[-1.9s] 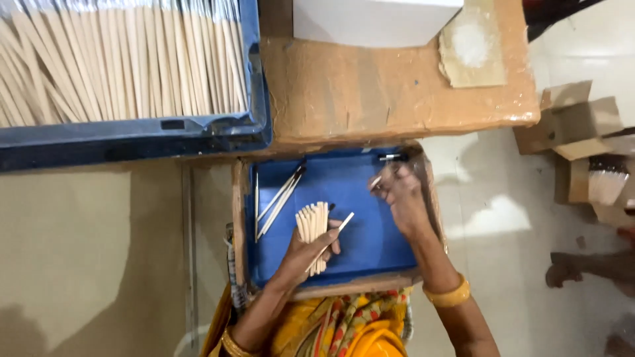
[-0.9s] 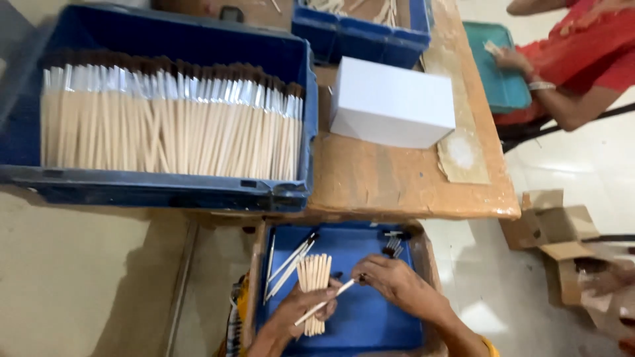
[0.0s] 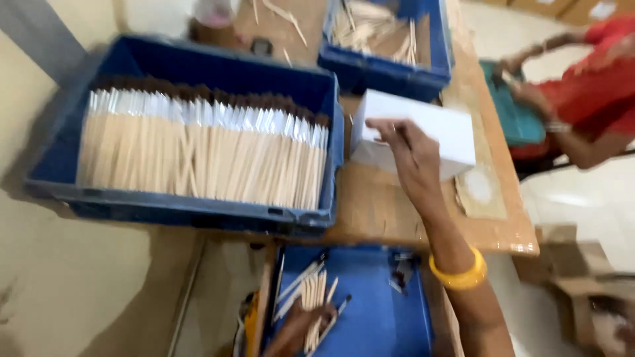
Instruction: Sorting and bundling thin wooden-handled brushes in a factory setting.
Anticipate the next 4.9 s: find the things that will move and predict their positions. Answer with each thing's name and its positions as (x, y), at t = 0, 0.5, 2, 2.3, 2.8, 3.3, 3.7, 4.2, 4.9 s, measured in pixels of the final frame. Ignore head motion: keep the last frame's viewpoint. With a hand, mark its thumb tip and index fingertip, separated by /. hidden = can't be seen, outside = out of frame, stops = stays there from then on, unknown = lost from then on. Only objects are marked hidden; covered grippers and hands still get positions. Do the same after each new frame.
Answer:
bundle of bare wooden handles: (314, 305) (336, 318) (340, 326) (341, 336) (319, 326) (342, 332) (313, 330) (330, 328) (311, 329)
thin wooden-handled brush: hidden (360, 317) (366, 323) (363, 320) (339, 312) hidden hidden hidden hidden
thin wooden-handled brush: hidden hidden hidden hidden (327, 332) (355, 318) (339, 328) hidden hidden
left hand: (332, 308)/(329, 303) (355, 316)/(358, 312) (359, 324)/(360, 321) (343, 341)/(344, 326) (336, 323)/(335, 317) (349, 334)/(349, 326) (324, 341)/(322, 334) (348, 325)/(351, 321) (322, 336)/(322, 329)
right hand: (385, 127)/(377, 123) (397, 289)/(392, 289) (389, 300)/(386, 302) (376, 300)/(374, 302) (377, 272)/(379, 268) (368, 302)/(367, 308) (393, 274)/(387, 263) (376, 299)/(377, 301) (399, 277)/(392, 266)

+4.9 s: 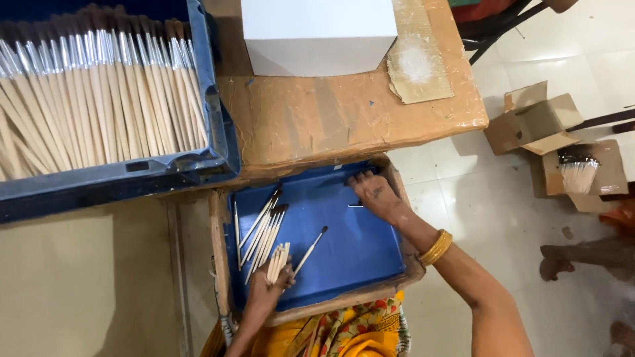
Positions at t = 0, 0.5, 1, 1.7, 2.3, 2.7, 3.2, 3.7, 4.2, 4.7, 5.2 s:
bundle of bare wooden handles: (279, 264) (288, 261) (301, 267) (293, 262) (293, 267) (280, 262) (290, 259) (288, 258) (287, 266) (307, 267) (281, 266)
thin wooden-handled brush: hidden (305, 258) (320, 252) (308, 242) hidden hidden hidden hidden hidden hidden hidden
thin wooden-handled brush: hidden hidden hidden hidden hidden (283, 261) (291, 250) (280, 232) (280, 232) hidden hidden
thin wooden-handled brush: hidden hidden hidden hidden hidden hidden hidden hidden (307, 254) (320, 244) (309, 257)
left hand: (290, 268)/(291, 260) (303, 253)/(307, 247) (302, 268)/(300, 254) (310, 253)/(315, 247) (299, 271)/(297, 255) (295, 256)/(297, 258) (312, 256)/(312, 253) (295, 262)/(290, 246) (303, 254)/(308, 248) (311, 264)/(312, 252) (289, 271)/(291, 262)
right hand: (359, 191)/(350, 182) (331, 221)/(329, 222) (328, 234)/(331, 232) (339, 222)/(338, 223) (359, 205)/(349, 194) (348, 196)/(347, 190) (330, 224)/(331, 228) (358, 186)/(356, 179) (330, 218)/(332, 221) (327, 226)/(332, 229) (366, 194)/(368, 189)

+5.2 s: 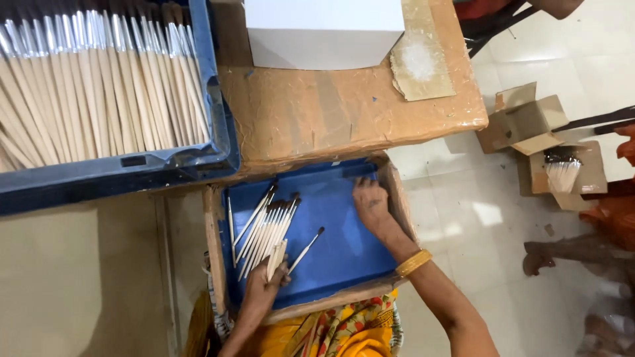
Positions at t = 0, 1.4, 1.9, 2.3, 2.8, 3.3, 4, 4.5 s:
bundle of bare wooden handles: (277, 260) (301, 245) (276, 258) (290, 251) (311, 251) (295, 227) hidden hidden
thin wooden-handled brush: hidden (321, 239) (303, 252) hidden hidden hidden hidden hidden
thin wooden-handled brush: hidden hidden hidden (308, 247) (326, 232) (298, 206) hidden hidden
left hand: (285, 265)/(287, 256) (316, 253)/(316, 244) (288, 261)/(290, 258) (307, 244)/(313, 235) (317, 253)/(320, 240) (313, 226)/(320, 224) (289, 251)/(300, 239) unknown
right hand: (364, 188)/(365, 183) (330, 223)/(330, 228) (357, 195)/(354, 189) (340, 208)/(336, 211) (335, 216)/(335, 220) (319, 269)/(308, 254) outside (340, 240)/(339, 226)

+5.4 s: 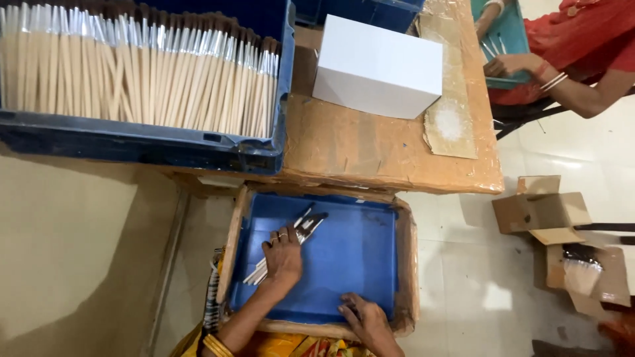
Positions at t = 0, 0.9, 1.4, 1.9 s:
bunch of assembled brushes: (284, 248) (315, 240) (338, 221) (144, 13)
left hand: (294, 248)/(286, 224) (320, 240)/(321, 230) (330, 231)/(331, 204) (165, 31)/(124, 14)

